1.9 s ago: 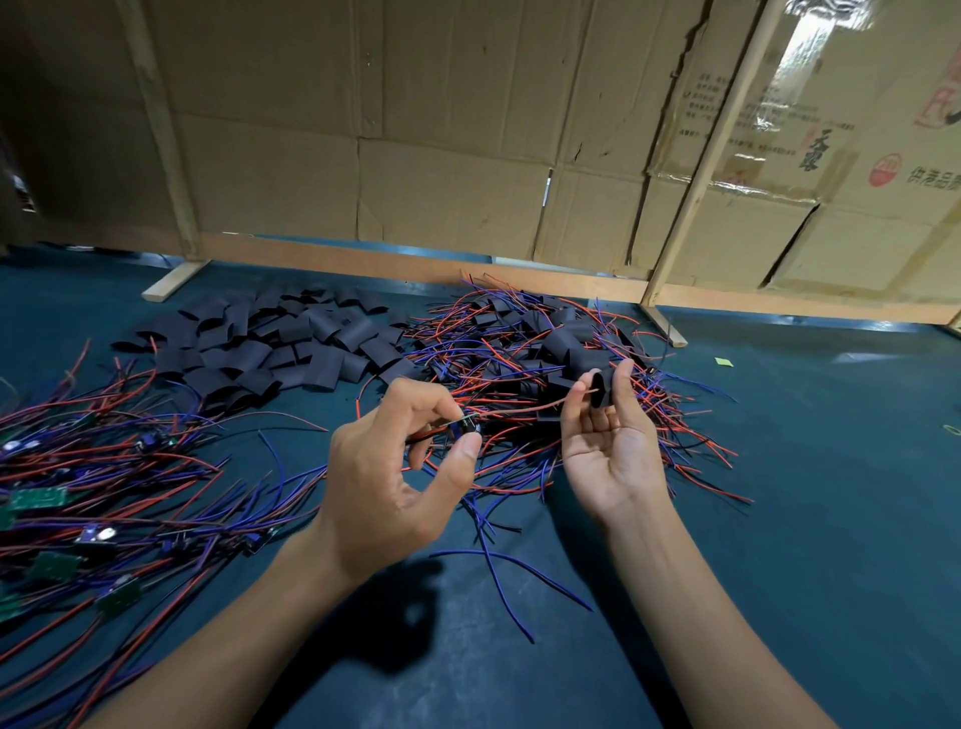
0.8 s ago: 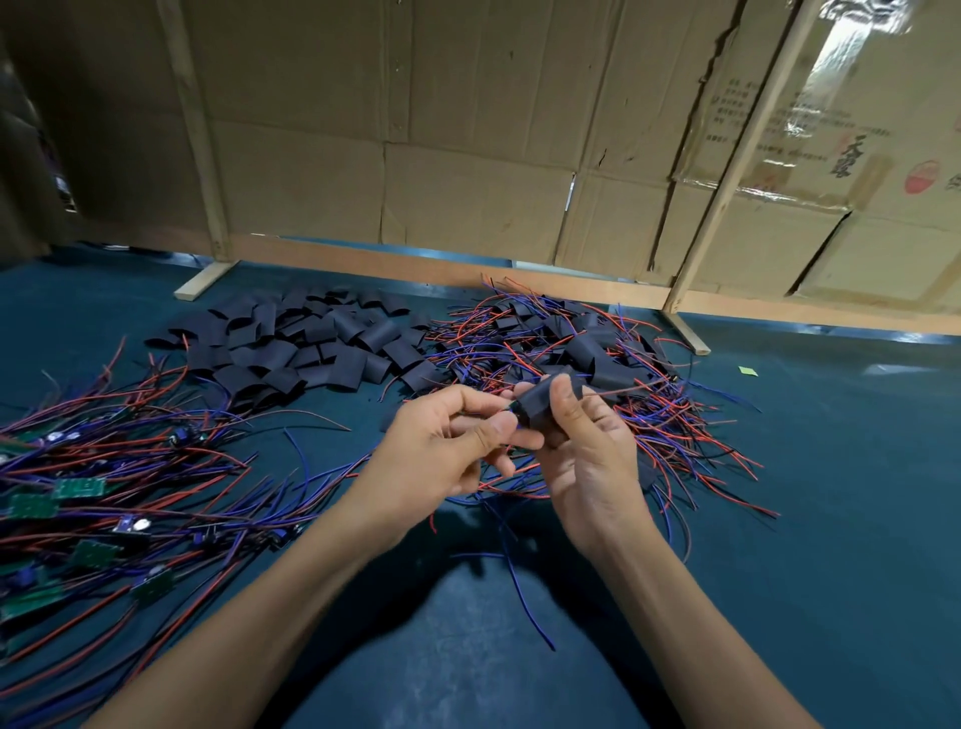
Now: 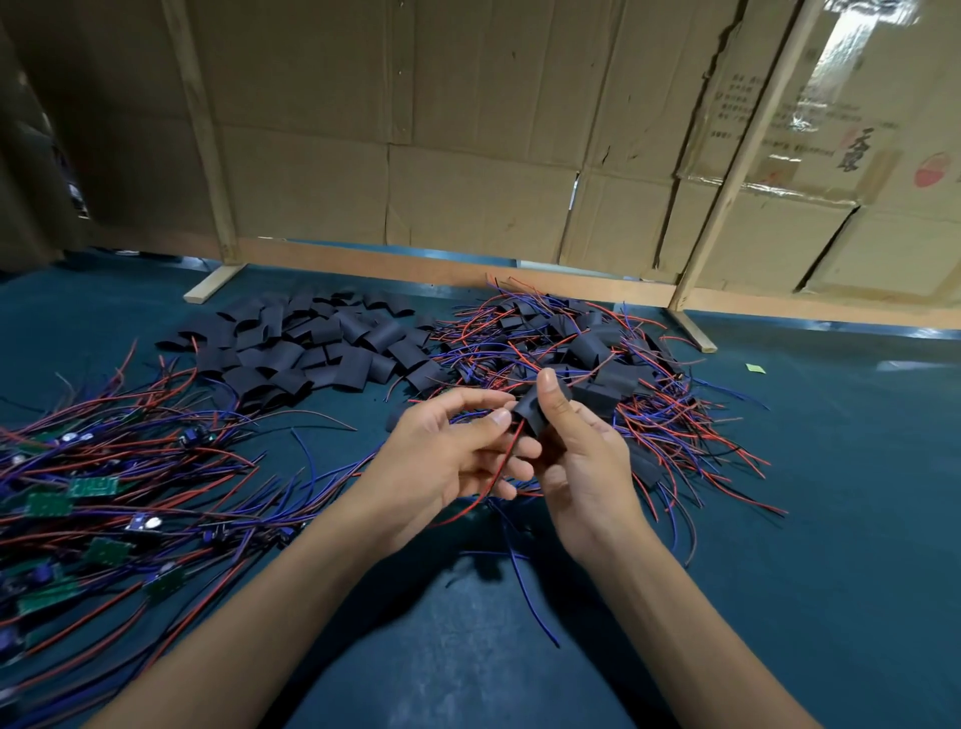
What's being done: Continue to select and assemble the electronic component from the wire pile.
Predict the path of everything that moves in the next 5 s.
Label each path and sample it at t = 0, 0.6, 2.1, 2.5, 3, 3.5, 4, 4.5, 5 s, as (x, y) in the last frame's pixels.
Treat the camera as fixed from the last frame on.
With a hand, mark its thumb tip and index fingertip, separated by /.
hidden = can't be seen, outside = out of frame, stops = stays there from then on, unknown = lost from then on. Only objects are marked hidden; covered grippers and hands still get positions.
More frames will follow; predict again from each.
black heat shrink tube: (536, 410) (603, 380) (593, 375) stops
wired green circuit board: (529, 416) (603, 383) hidden hidden hidden hidden hidden hidden hidden
wired green circuit board: hidden hidden (507, 401) (571, 406) (641, 411) (652, 418) (647, 421) (642, 424) (665, 418)
black heat shrink tube: hidden (402, 416) (402, 416) (402, 416) (415, 421) (417, 420) (424, 432) (426, 439) (460, 404)
left hand: (507, 418)/(512, 408) (279, 435)/(289, 427) (471, 438)/(470, 464) (441, 448)/(457, 454) (405, 432)/(425, 403) (395, 429)/(417, 403) (402, 412)/(395, 415) (412, 459)/(395, 432) (462, 424)/(468, 400)
right hand: (541, 377)/(526, 395) (612, 376)/(620, 396) (461, 434)/(481, 473) (466, 450)/(444, 433) (515, 405)/(506, 402) (522, 400)/(515, 405) (521, 404)/(513, 408) (517, 409)/(512, 414) (533, 391)/(527, 395)

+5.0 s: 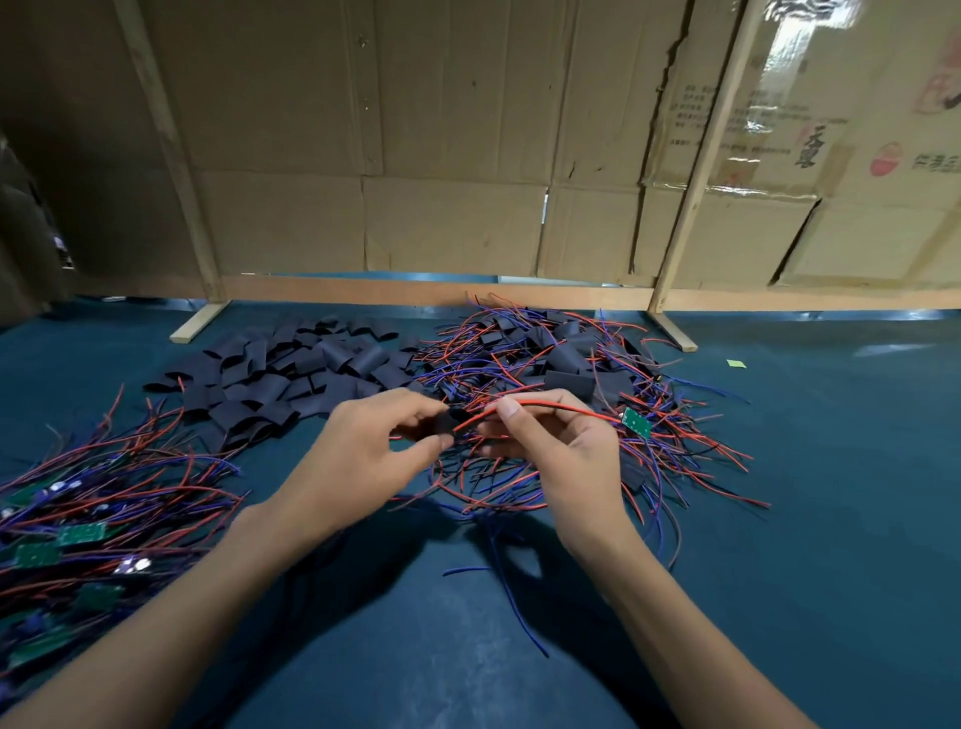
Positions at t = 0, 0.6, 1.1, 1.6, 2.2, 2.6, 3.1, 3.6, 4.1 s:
wired green circuit board: (635, 422) (584, 427) (527, 411) (501, 435) (456, 439) (444, 447) (452, 440) hidden hidden
black heat shrink tube: (440, 424) (427, 459) (413, 460) (419, 453) (425, 448) (426, 447) (444, 444) (564, 388) (561, 388)
black heat shrink tube: hidden hidden (319, 398) (319, 398) (319, 398) (319, 398) (319, 398) (349, 397) (400, 435)
left hand: (443, 443)/(447, 419) (433, 472)/(432, 452) (417, 464)/(424, 446) (417, 462)/(425, 438) (413, 464)/(419, 428) (412, 461)/(418, 427) (439, 458)/(443, 412) (357, 411)/(344, 375) (423, 445)/(430, 379)
right hand: (508, 406)/(502, 411) (460, 450)/(457, 444) (492, 418)/(484, 430) (472, 437)/(470, 437) (456, 458)/(461, 440) (458, 443)/(447, 442) (455, 442)/(458, 433) (527, 402)/(517, 435) (436, 460)/(433, 423)

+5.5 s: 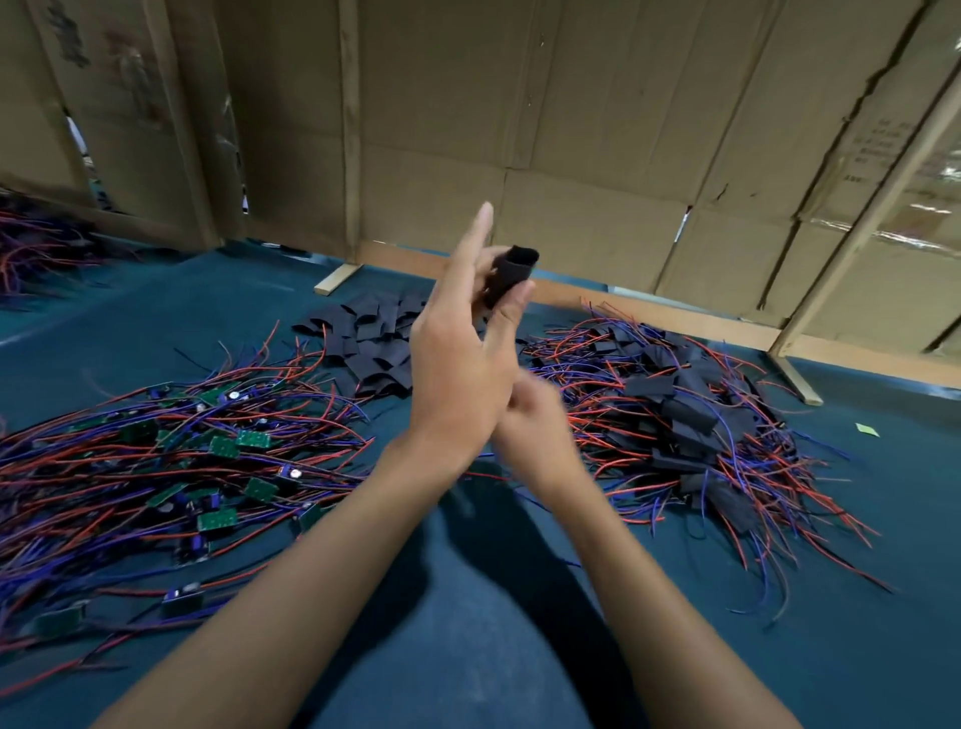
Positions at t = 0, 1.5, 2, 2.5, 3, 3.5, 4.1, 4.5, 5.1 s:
black heat shrink tube: (510, 274) (551, 429) (548, 432) (549, 423) hidden hidden hidden hidden hidden
wired green circuit board: hidden (576, 441) (563, 431) (560, 425) hidden hidden hidden hidden hidden
black heat shrink tube: hidden hidden hidden hidden hidden hidden (554, 442) (569, 459) (566, 459)
left hand: (520, 287)/(479, 216) (542, 446)/(554, 402) (537, 449)/(559, 394) (539, 435)/(550, 397) (681, 374)/(701, 301) (460, 396)/(449, 377) (551, 480)/(537, 451) (386, 448)/(361, 441) (436, 504)/(409, 482)
right hand: (468, 400)/(459, 398) (582, 455)/(561, 411) (577, 449)/(569, 426) (598, 438)/(587, 414) (553, 484)/(535, 455) (547, 478)/(528, 458) (541, 450)/(526, 442) (561, 449)/(551, 455) (558, 447)/(548, 455)

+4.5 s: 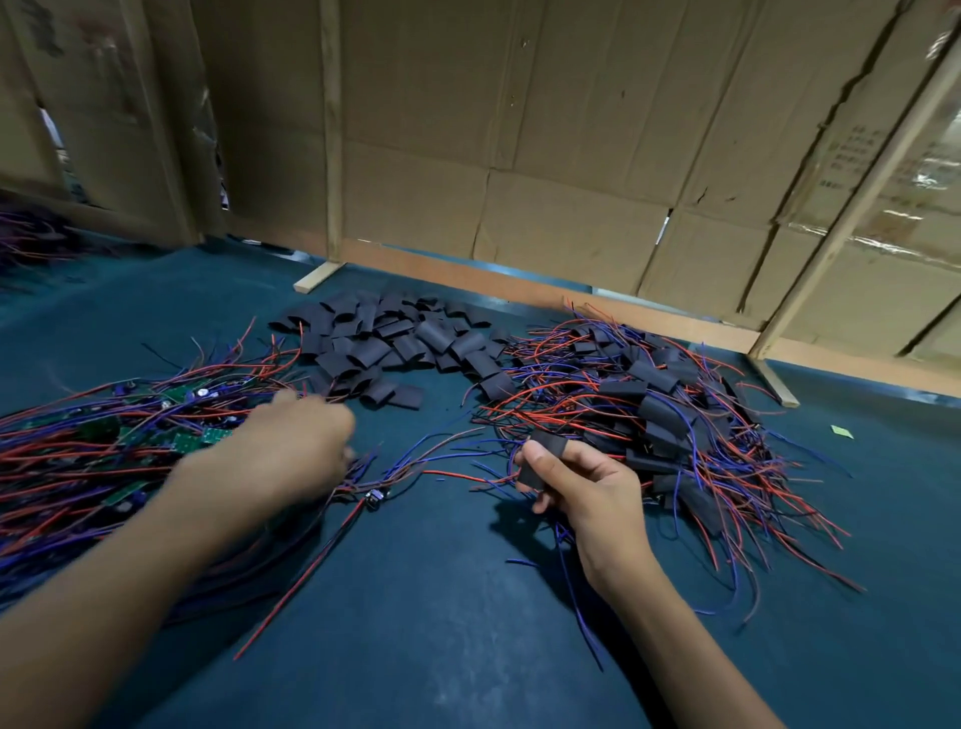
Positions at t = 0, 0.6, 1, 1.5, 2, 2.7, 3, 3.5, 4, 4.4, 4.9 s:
black heat shrink tube: (541, 458) (537, 459) (541, 457) (571, 430) (580, 430) (588, 426) (604, 421) (615, 422) (585, 428) (603, 422) (595, 421)
wired green circuit board: (375, 496) (376, 489) (421, 422) (476, 340) (451, 401) (425, 356) (432, 357) (451, 383) (545, 426) (570, 417) (583, 423)
left hand: (357, 447)/(332, 439) (405, 504)/(379, 481) (382, 430)/(376, 409) (489, 359)/(492, 349) (475, 412)/(477, 404) (458, 359)/(462, 337) (466, 360)/(471, 336) (486, 388)/(486, 362) (566, 453)/(585, 417) (576, 426)/(570, 402) (572, 440)/(574, 429)
right hand: (531, 448)/(523, 454) (528, 447)/(520, 455) (529, 444)/(521, 453) (575, 425)/(558, 411) (581, 425)/(565, 417) (598, 418)/(581, 415) (619, 412)/(601, 418) (631, 412)/(605, 419) (589, 418)/(574, 419) (613, 414)/(594, 434) (591, 412)/(586, 431)

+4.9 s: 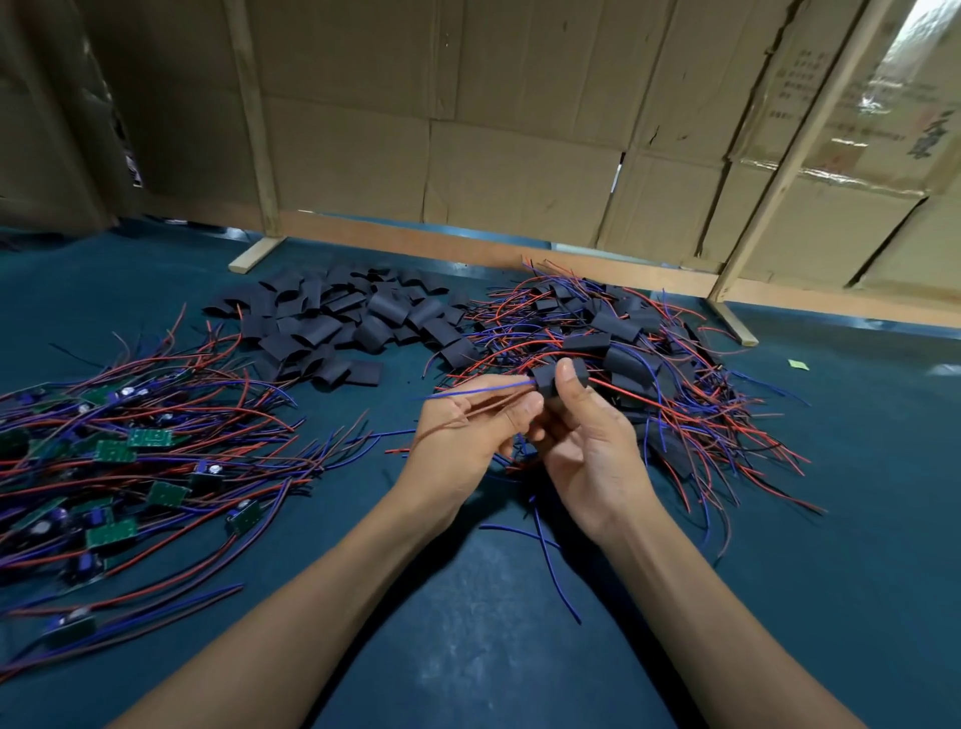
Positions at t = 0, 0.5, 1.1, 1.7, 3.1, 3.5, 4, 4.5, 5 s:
black heat shrink tube: (559, 377) (615, 320) hidden hidden hidden hidden hidden hidden hidden
wired green circuit board: (547, 380) (615, 320) hidden hidden hidden hidden hidden hidden hidden
wired green circuit board: hidden hidden hidden (482, 456) (540, 339) (578, 395) (613, 391) (680, 380) (700, 396)
wired green circuit board: hidden hidden hidden (497, 483) (518, 491) stops
black heat shrink tube: (362, 373) (362, 373) (362, 373) (362, 373) (362, 373) (362, 373) (367, 369) (467, 422) (456, 430)
left hand: (537, 399)/(537, 388) (391, 324)/(397, 311) (416, 383)/(421, 370) (571, 308)/(570, 268) (518, 351)/(523, 352) (510, 454)/(492, 457) (373, 380)/(385, 355) (478, 442)/(476, 359) (469, 444)/(458, 358)
right hand: (554, 368)/(550, 389) (634, 320)/(637, 310) (511, 430)/(511, 395) (532, 398)/(487, 396) (561, 378)/(539, 439) (547, 396)/(536, 405) (576, 398)/(567, 390) (633, 388)/(640, 388) (646, 399)/(651, 396)

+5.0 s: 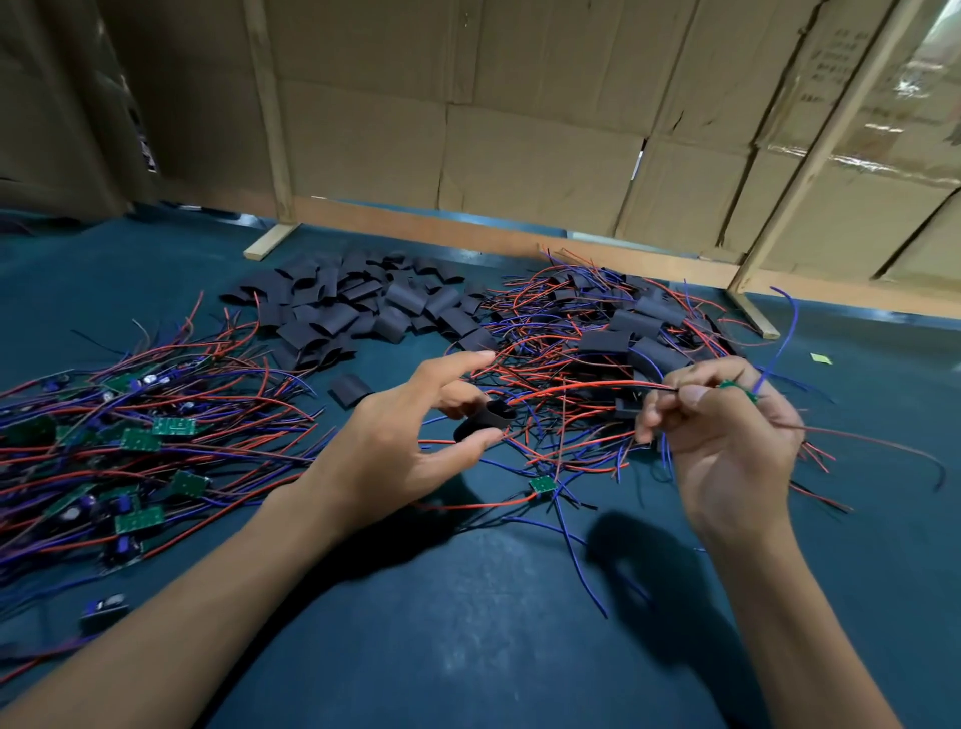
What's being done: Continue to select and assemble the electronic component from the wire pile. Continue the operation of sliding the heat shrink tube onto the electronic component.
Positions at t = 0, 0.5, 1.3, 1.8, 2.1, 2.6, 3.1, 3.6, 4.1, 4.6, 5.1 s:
wired green circuit board: (734, 392) (563, 439) (511, 417) (494, 430) (495, 435) (503, 432) (510, 383) hidden hidden hidden hidden
wired green circuit board: (542, 484) (542, 484) (542, 484) (542, 484) (542, 484) (542, 484) (542, 484) (544, 486) (539, 487) (564, 438) (610, 442)
black heat shrink tube: (482, 424) (489, 438) (483, 428) (478, 432) (484, 420) (494, 402) (503, 385) (606, 306) hidden hidden hidden
black heat shrink tube: (350, 389) (350, 389) (350, 389) (350, 389) (350, 389) (350, 389) (350, 389) (350, 389) (355, 392) (440, 336) (482, 389)
left hand: (493, 437)/(483, 350) (508, 443)/(517, 370) (502, 446)/(513, 352) (481, 438)/(510, 348) (472, 437)/(514, 355) (485, 437)/(521, 371) (495, 387)/(539, 323) (535, 306)/(528, 246) (349, 406)/(387, 384) (453, 358)/(456, 320) (485, 409)/(488, 363)
right hand: (676, 395)/(683, 392) (520, 442)/(512, 423) (535, 435)/(514, 411) (513, 436)/(506, 428) (513, 433)/(507, 434) (522, 428)/(520, 429) (536, 408)/(540, 401) (551, 502)/(521, 476) (496, 505)/(487, 466) (546, 429)/(515, 395) (570, 406)/(559, 407)

